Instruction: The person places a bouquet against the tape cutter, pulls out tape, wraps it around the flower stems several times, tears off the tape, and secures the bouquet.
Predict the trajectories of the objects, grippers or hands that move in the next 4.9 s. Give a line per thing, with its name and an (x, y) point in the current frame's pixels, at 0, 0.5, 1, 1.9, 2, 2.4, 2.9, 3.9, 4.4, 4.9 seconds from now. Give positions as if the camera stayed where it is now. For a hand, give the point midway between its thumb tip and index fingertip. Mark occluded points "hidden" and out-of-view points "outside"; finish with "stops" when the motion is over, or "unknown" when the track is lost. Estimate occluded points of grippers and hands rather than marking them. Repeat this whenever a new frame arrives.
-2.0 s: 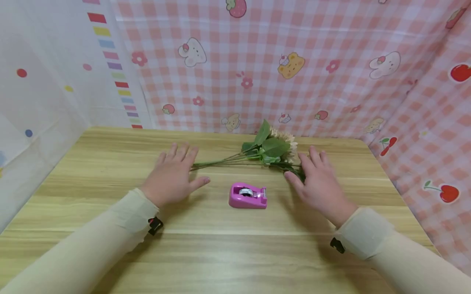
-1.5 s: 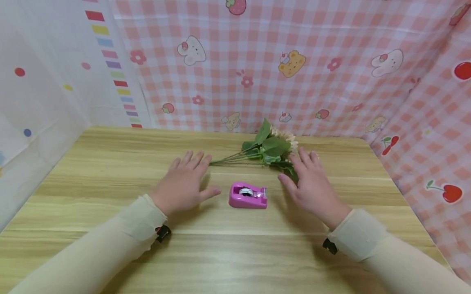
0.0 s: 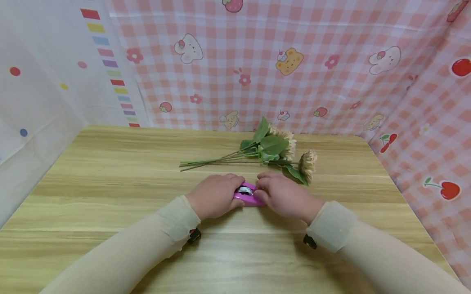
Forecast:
right hand: (253, 191) (254, 191) (255, 191) (257, 189) (259, 187) (262, 187) (263, 188) (267, 188) stops

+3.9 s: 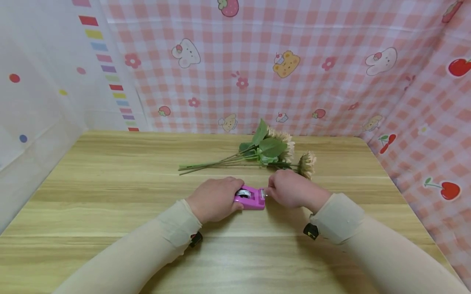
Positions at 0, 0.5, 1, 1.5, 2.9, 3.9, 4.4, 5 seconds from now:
left hand: (243, 195) (243, 195) (243, 195) (243, 194) (208, 169) (197, 170) (195, 173) (194, 177)
right hand: (266, 191) (267, 192) (268, 192) (272, 189) (293, 169) (298, 157) stops

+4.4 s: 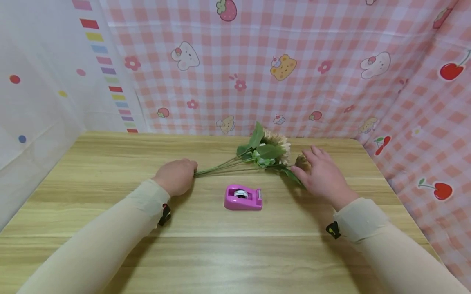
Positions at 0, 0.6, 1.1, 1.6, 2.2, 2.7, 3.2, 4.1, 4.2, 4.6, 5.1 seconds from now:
artificial flower bouquet: (259, 156) (259, 156) (259, 155) (259, 151) (258, 145) (265, 142) (284, 147) (316, 190) stops
left hand: (193, 173) (192, 177) (194, 177) (199, 177) (203, 178) (209, 179) (224, 189) (242, 221) (243, 223) (247, 223) (250, 219)
right hand: (294, 158) (292, 160) (291, 162) (282, 168) (279, 172) (279, 175) (283, 174) (276, 179) (273, 180) (268, 181) (266, 180)

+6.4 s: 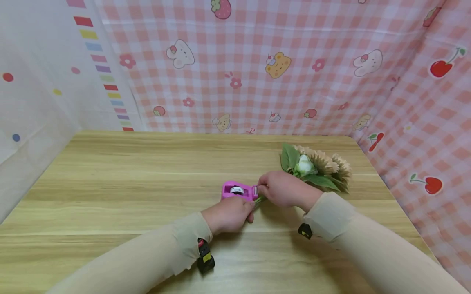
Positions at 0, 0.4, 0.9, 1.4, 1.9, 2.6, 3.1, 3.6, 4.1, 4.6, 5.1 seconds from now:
artificial flower bouquet: (298, 173) (297, 172) (289, 164) (284, 163) (279, 161) (276, 160) stops

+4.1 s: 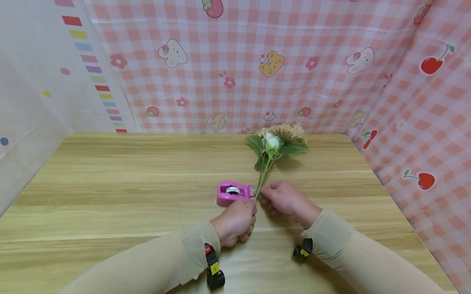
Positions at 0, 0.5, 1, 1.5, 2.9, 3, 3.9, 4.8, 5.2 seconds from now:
artificial flower bouquet: (269, 158) (267, 158) (269, 156) (271, 156) (275, 151) (275, 150) stops
left hand: (254, 204) (256, 206) (256, 207) (251, 220) (235, 191) stops
right hand: (259, 194) (253, 189) (251, 188) (252, 187) (253, 181) (252, 181) stops

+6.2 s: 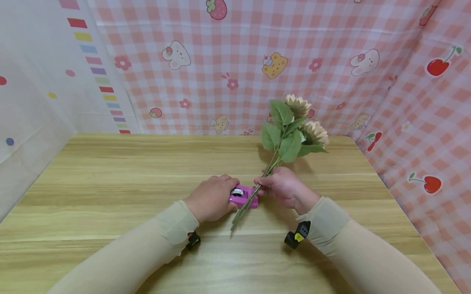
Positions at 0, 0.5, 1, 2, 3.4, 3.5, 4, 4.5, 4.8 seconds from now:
artificial flower bouquet: (282, 149) (282, 148) (280, 145) (285, 147) (287, 146) (288, 147) (292, 148) stops
right hand: (256, 177) (255, 176) (255, 172) (255, 172) (259, 169) (260, 170) (264, 170) stops

